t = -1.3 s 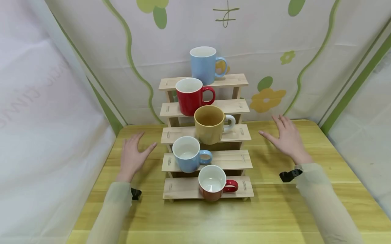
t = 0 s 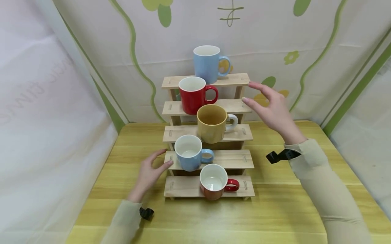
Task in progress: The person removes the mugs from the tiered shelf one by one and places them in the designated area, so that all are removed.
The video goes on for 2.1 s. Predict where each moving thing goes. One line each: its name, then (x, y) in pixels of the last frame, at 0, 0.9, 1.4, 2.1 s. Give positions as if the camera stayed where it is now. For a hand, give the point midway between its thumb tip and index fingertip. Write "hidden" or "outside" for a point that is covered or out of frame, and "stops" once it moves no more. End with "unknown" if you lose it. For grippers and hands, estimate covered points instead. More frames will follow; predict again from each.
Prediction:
right hand: (248, 90) (244, 75) (244, 72) (243, 59)

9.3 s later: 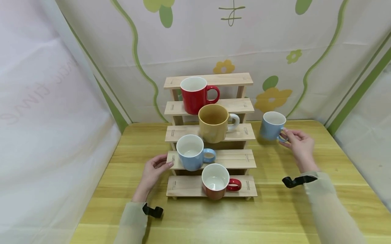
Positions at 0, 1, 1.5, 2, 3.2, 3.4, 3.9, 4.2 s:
light blue mug: (272, 126) (265, 128) stops
right hand: (286, 131) (276, 132) (275, 133) (274, 134) (277, 101) (266, 98) (242, 89) (228, 85)

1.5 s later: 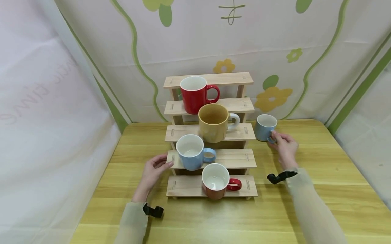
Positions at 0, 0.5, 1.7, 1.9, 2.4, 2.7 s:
right hand: (275, 133) (275, 134) (277, 101) (266, 97) (242, 89) (228, 85)

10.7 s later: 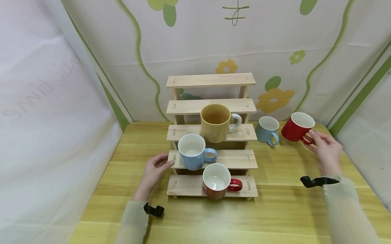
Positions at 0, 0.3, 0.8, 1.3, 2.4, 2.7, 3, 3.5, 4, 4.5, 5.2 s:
red mug with white interior: (298, 127) (291, 127) (288, 128) (290, 129) stops
right hand: (314, 132) (306, 132) (302, 131) (303, 133) (315, 117) (313, 106) (303, 102) (282, 103) (260, 111) (244, 119) (233, 116)

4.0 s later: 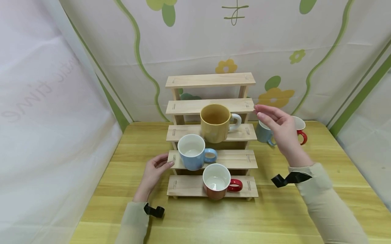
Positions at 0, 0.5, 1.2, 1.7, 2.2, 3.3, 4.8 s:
right hand: (260, 111) (244, 119) (233, 116) (232, 115) (231, 115) (235, 118) (236, 124)

